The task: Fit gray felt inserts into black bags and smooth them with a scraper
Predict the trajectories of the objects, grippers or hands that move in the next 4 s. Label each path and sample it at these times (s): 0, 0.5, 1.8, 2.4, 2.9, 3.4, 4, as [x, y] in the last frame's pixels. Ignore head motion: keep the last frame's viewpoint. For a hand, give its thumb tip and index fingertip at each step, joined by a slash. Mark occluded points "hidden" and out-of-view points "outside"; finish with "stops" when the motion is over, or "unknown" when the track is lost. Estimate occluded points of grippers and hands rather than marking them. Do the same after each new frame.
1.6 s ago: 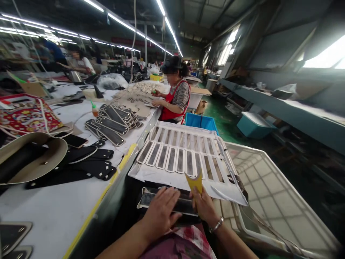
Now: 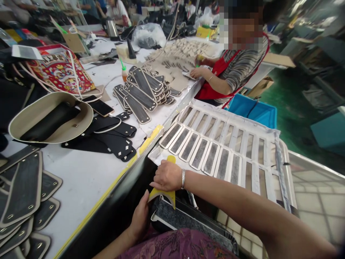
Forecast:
yellow scraper: [165, 192] [166, 193] [197, 184] [194, 213] [191, 241] outside outside
black bag with gray felt insert: [188, 224] [188, 225] [181, 221] [175, 223] [179, 232] [180, 237] [196, 254]
left hand: [148, 194]/[153, 191] [148, 207]/[153, 198] [159, 195]/[168, 191] [159, 195]/[164, 198] [159, 194]/[171, 196] [154, 199]/[164, 203] [149, 202]/[165, 196]
right hand: [150, 186]/[160, 183] [151, 188]/[160, 185] [194, 162]/[190, 184] unknown

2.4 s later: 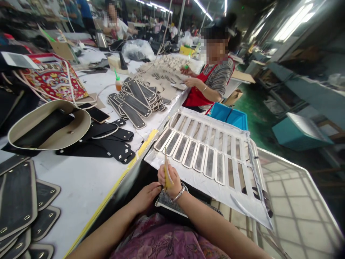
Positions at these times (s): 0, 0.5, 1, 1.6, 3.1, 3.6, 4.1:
yellow scraper: [194, 191] [193, 211] [192, 230] [165, 238] [164, 220] [164, 227] hidden
black bag with gray felt insert: [178, 207] [181, 213] [183, 218] [197, 225] [198, 210] [199, 216] [207, 223]
left hand: [163, 186]/[166, 189] [163, 185]/[172, 187] [159, 190]/[166, 194] [156, 191]/[168, 187] [165, 185]/[170, 183] [176, 195]/[173, 185] [156, 185]/[163, 179]

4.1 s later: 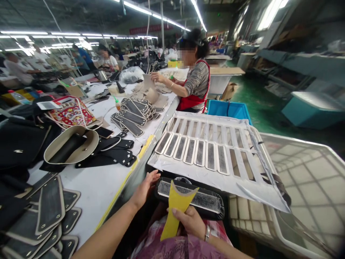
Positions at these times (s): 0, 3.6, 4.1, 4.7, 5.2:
yellow scraper: hidden hidden hidden [186, 162] [155, 198]
black bag with gray felt insert: [196, 200] [182, 196] [179, 195] [173, 197] [180, 201]
left hand: [150, 175]/[158, 172] [150, 200]/[154, 183] [148, 197]/[153, 184] [147, 189]/[154, 181] [146, 192]/[156, 189]

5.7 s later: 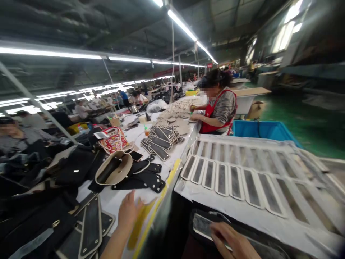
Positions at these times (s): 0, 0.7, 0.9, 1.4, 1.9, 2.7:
black bag with gray felt insert: [224, 230] [216, 239] [213, 236] [213, 235] [216, 238] [212, 238]
left hand: [143, 201]/[138, 194] [191, 216]/[193, 211] [191, 214]/[193, 212] [189, 214]/[191, 211] [190, 216]/[192, 214] [190, 217]/[192, 214]
right hand: [214, 238]/[207, 227] [194, 215]/[194, 215] [193, 215]/[194, 215] [191, 215]/[194, 214] [194, 215]/[194, 215] [194, 217]/[192, 215]

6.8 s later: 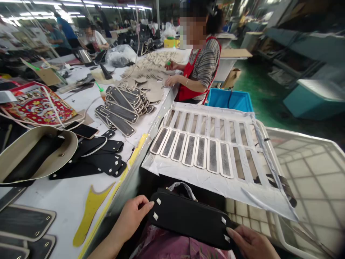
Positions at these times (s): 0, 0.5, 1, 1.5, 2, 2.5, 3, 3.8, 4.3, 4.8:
black studded base panel: [190, 219] [186, 219] [187, 221] [186, 220] [191, 223] [184, 220] [185, 220] [184, 215] [185, 220] [181, 219]
left hand: [153, 201]/[148, 211] [151, 200]/[146, 209] [152, 203]/[146, 209] [152, 205]/[146, 210] [171, 211]/[181, 202] [221, 246]/[225, 215] [223, 244]/[228, 218] outside/[232, 237] [160, 221]/[158, 189] [151, 208]/[156, 192]

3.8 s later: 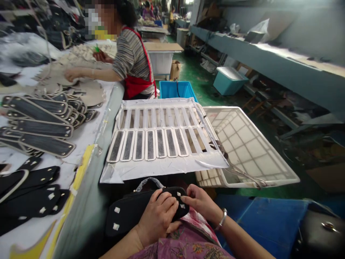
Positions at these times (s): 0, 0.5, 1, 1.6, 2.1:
black studded base panel: [143, 209] [141, 214] stops
left hand: [182, 223]/[182, 204] [116, 229]/[110, 198] [103, 223]/[110, 203] [100, 223]/[98, 232] [102, 224]/[98, 224]
right hand: [183, 198]/[189, 198] [128, 248]/[125, 204] [121, 242]/[113, 213] [119, 244]/[112, 216] [119, 240]/[111, 217]

